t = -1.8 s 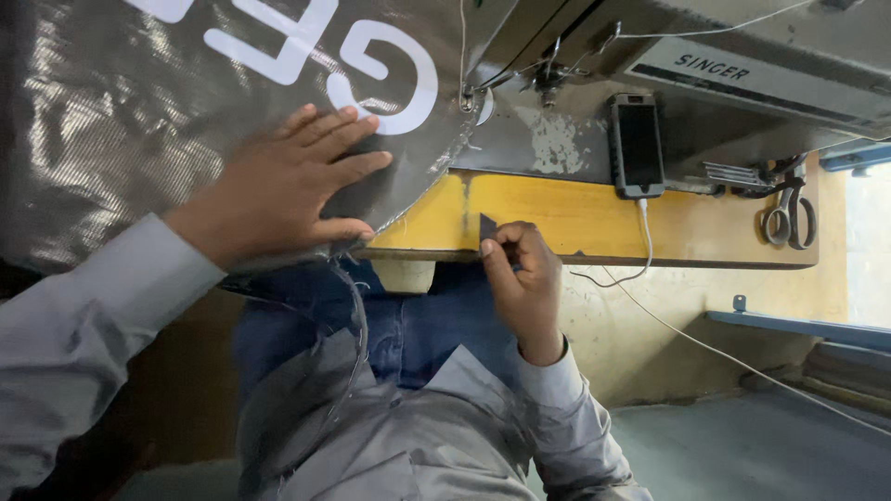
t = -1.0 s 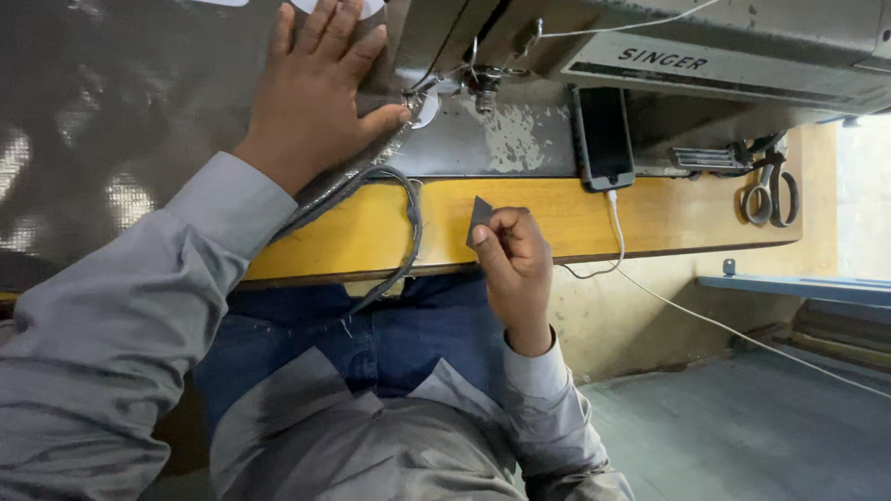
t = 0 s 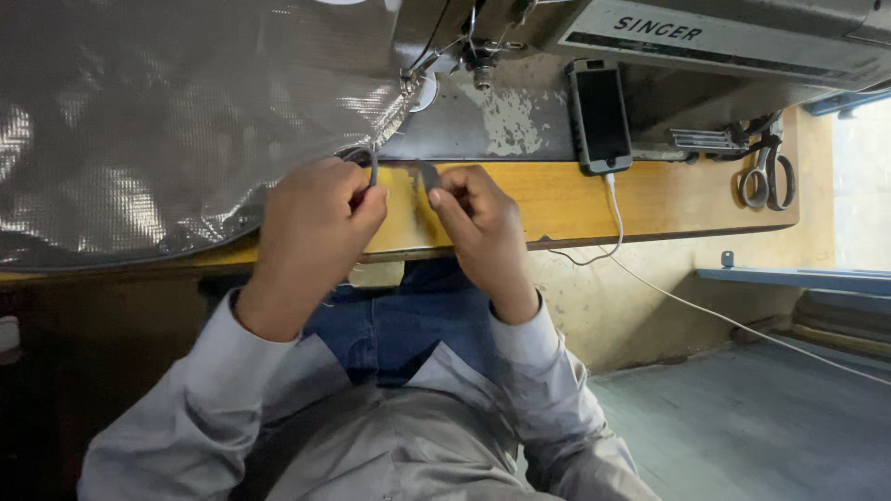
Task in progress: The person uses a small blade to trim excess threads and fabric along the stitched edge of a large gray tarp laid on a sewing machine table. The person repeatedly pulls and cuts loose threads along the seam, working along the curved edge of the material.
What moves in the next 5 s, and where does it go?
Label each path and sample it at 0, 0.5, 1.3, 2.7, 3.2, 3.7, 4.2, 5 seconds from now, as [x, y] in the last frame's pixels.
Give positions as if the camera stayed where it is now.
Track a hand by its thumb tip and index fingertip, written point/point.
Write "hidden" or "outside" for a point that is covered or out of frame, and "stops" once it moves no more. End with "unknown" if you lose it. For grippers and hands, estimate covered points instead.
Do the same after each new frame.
large gray tarp with white letters: [188, 118] [172, 116] [156, 128] [128, 155] [113, 160] [125, 173] [120, 174] [129, 175]
small dark blade: [429, 178] [361, 133] [344, 161] [304, 210] [284, 225] [281, 236] [280, 240] [268, 261]
gray edge binding strip: [373, 167] [365, 165] [341, 213] [288, 297] [267, 325] [265, 343] [252, 356] [240, 376]
left hand: [385, 188]/[360, 207] [372, 180]/[354, 200] [346, 245]/[316, 262] [272, 369]/[243, 393] [243, 422]/[218, 446] [241, 446]/[210, 469] [224, 460]/[188, 491] [198, 500]/outside
right hand: [434, 189]/[440, 195] [378, 144]/[378, 139] [361, 175]/[361, 171] [327, 228]/[327, 223] [307, 245]/[309, 239] [305, 255]/[304, 253] [302, 260]/[306, 257] [289, 277]/[296, 279]

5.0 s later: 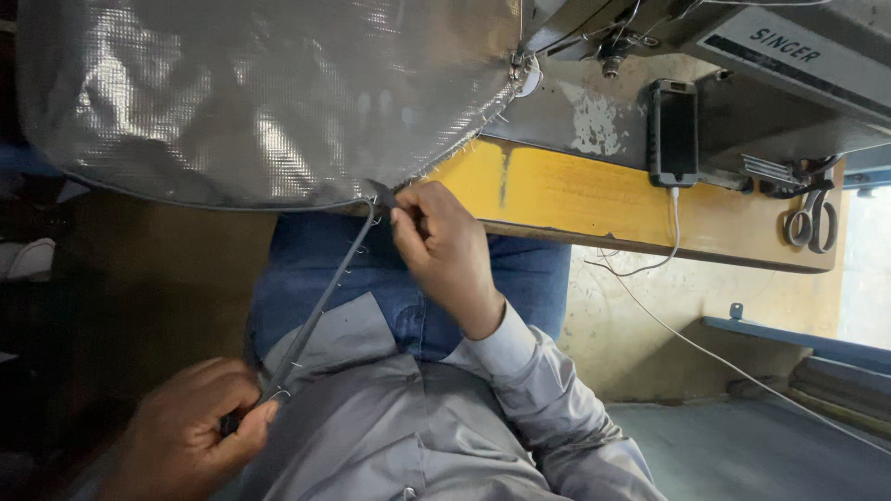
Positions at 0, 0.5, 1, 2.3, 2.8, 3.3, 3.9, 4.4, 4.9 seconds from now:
large gray tarp with white letters: [271, 97] [271, 105] [270, 100] [328, 36] [354, 39] [344, 40] [340, 38] [340, 40] [321, 42]
small dark blade: [383, 195] [368, 195] [352, 212] [499, 228] [537, 237] [556, 142] [496, 105] [483, 110] [463, 121]
gray edge binding strip: [323, 303] [315, 308] [285, 322] [504, 167] [504, 167] [533, 117] [519, 111] [508, 131] [477, 171]
left hand: [273, 408]/[244, 424] [267, 417]/[234, 433] [215, 459]/[198, 469] [488, 114]/[494, 38] [504, 58]/[480, 63] [514, 155]/[485, 164] [492, 150]/[469, 163] [478, 177]/[455, 191] [454, 233]/[429, 251]
right hand: [398, 214]/[403, 216] [380, 216]/[385, 212] [367, 231]/[367, 220] [505, 238]/[511, 243] [539, 248]/[541, 255] [558, 158]/[560, 165] [506, 115]/[506, 108] [495, 121]/[494, 118] [476, 134]/[478, 131]

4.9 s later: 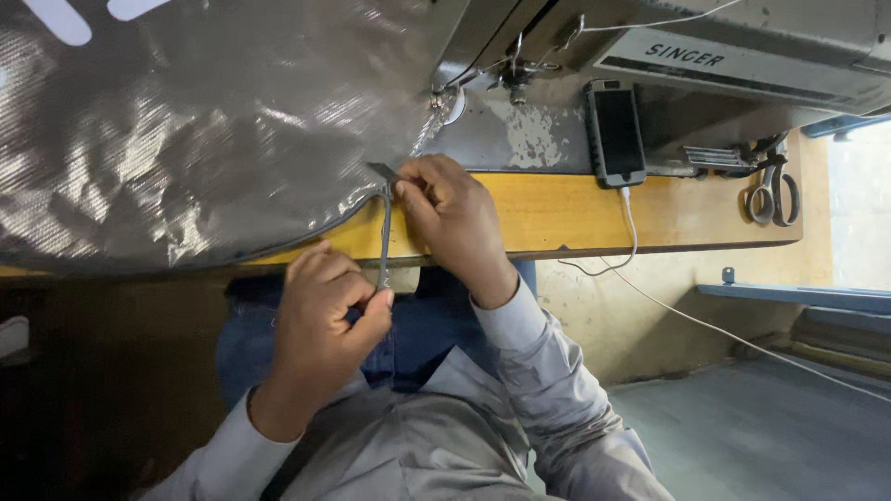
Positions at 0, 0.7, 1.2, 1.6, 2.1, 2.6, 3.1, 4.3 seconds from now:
large gray tarp with white letters: [209, 125] [187, 140] [177, 157] [168, 162] [169, 169] [171, 171] [174, 172] [188, 177]
small dark blade: [383, 173] [374, 202] [356, 214] [343, 227] [335, 233] [311, 251] [303, 264] [281, 287]
gray edge binding strip: [386, 239] [356, 278] [345, 311] [324, 332] [313, 350] [292, 373] [273, 383] [246, 409]
left hand: [390, 289]/[367, 311] [352, 335]/[334, 353] [337, 384]/[314, 404] [310, 422]/[290, 442] [296, 450]/[271, 476] [263, 499]/outside outside outside
right hand: [398, 183]/[400, 180] [395, 218]/[390, 211] [376, 229]/[377, 228] [365, 245]/[365, 240] [356, 250]/[355, 245] [332, 270]/[335, 266] [321, 282]/[325, 279] [298, 304]/[304, 303]

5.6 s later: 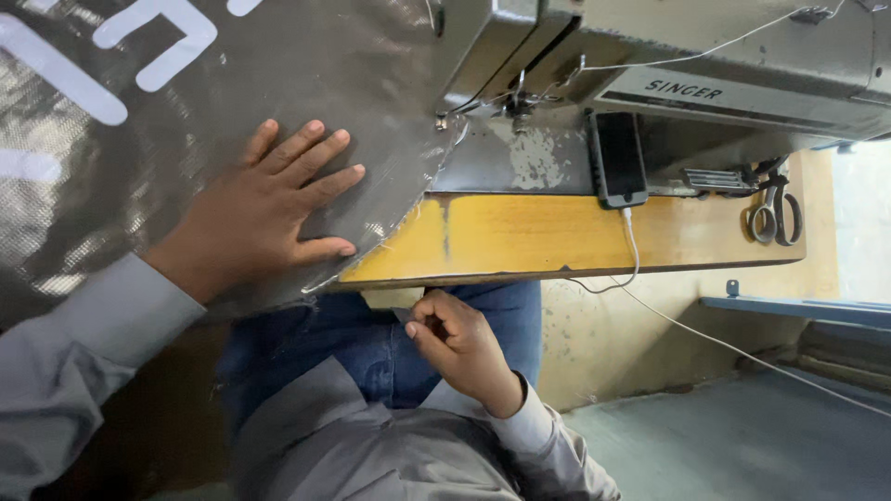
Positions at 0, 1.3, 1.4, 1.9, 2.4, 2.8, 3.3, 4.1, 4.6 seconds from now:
large gray tarp with white letters: [216, 139] [243, 139] [239, 139] [231, 146] [221, 150] [210, 161] [190, 174] [156, 205] [136, 220]
small dark blade: [404, 316] [482, 232] [458, 209] [404, 187] [392, 204] [387, 222] [367, 232] [336, 266] [320, 290]
gray edge binding strip: [299, 323] [420, 217] [412, 216] [404, 219] [394, 257] [384, 273] [359, 313] [316, 375] [278, 409]
left hand: [348, 253]/[360, 171] [426, 239]/[404, 252] [417, 238]/[397, 251] [407, 239]/[391, 254] [401, 285]/[384, 304] [387, 306]/[369, 329] [362, 367]/[340, 388] [315, 458]/[290, 477] [270, 499]/outside
right hand: [411, 325]/[419, 328] [482, 243]/[493, 245] [463, 218]/[469, 223] [418, 200]/[418, 198] [405, 214]/[405, 212] [399, 229]/[399, 227] [384, 245]/[385, 247] [355, 283]/[353, 277] [338, 302]/[337, 295]

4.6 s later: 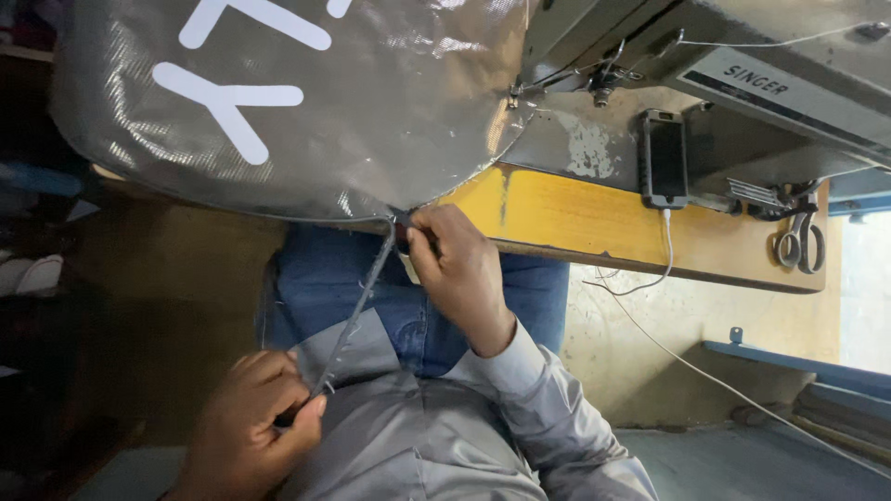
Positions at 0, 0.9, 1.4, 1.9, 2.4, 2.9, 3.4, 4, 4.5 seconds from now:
large gray tarp with white letters: [290, 106] [269, 122] [278, 113] [279, 107] [300, 73] [337, 71] [329, 67] [349, 68] [337, 65]
small dark blade: [401, 220] [359, 229] [341, 235] [411, 247] [481, 246] [564, 208] [570, 206] [520, 181] [469, 151]
gray edge binding strip: [356, 312] [296, 350] [287, 349] [346, 287] [346, 287] [346, 287] [346, 287] [475, 179] [460, 170]
left hand: [324, 403]/[299, 419] [250, 471]/[235, 472] [222, 487]/[206, 483] [294, 389]/[285, 363] [412, 199]/[427, 129] [468, 170]/[477, 97] [490, 100]/[492, 37] [494, 195]/[457, 177] [461, 186]/[445, 192]
right hand: [415, 233]/[414, 228] [371, 245]/[373, 245] [354, 250]/[353, 244] [421, 261]/[427, 266] [483, 257]/[489, 260] [563, 215]/[566, 225] [570, 214]/[572, 224] [522, 194]/[525, 201] [480, 163]/[482, 163]

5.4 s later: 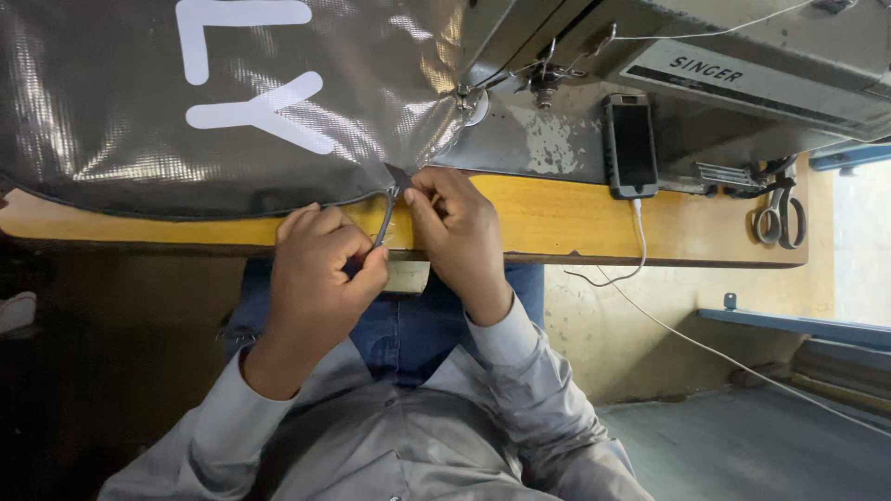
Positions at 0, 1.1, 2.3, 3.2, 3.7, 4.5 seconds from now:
large gray tarp with white letters: [234, 104] [214, 122] [202, 102] [195, 105] [197, 114] [196, 120]
small dark blade: [398, 177] [381, 207] [424, 272] [406, 296] [418, 250] [368, 212]
gray edge binding strip: [384, 223] [362, 249] [403, 252] [384, 235] [374, 229] [372, 238]
left hand: [381, 250]/[361, 268] [359, 285]/[334, 306] [281, 197]/[241, 127] [427, 242]/[367, 255] [390, 244]/[367, 252] [377, 252]/[360, 262]
right hand: [410, 189]/[412, 186] [397, 216]/[396, 217] [425, 274]/[420, 279] [406, 300]/[407, 313] [419, 259]/[428, 265] [387, 226]/[385, 220]

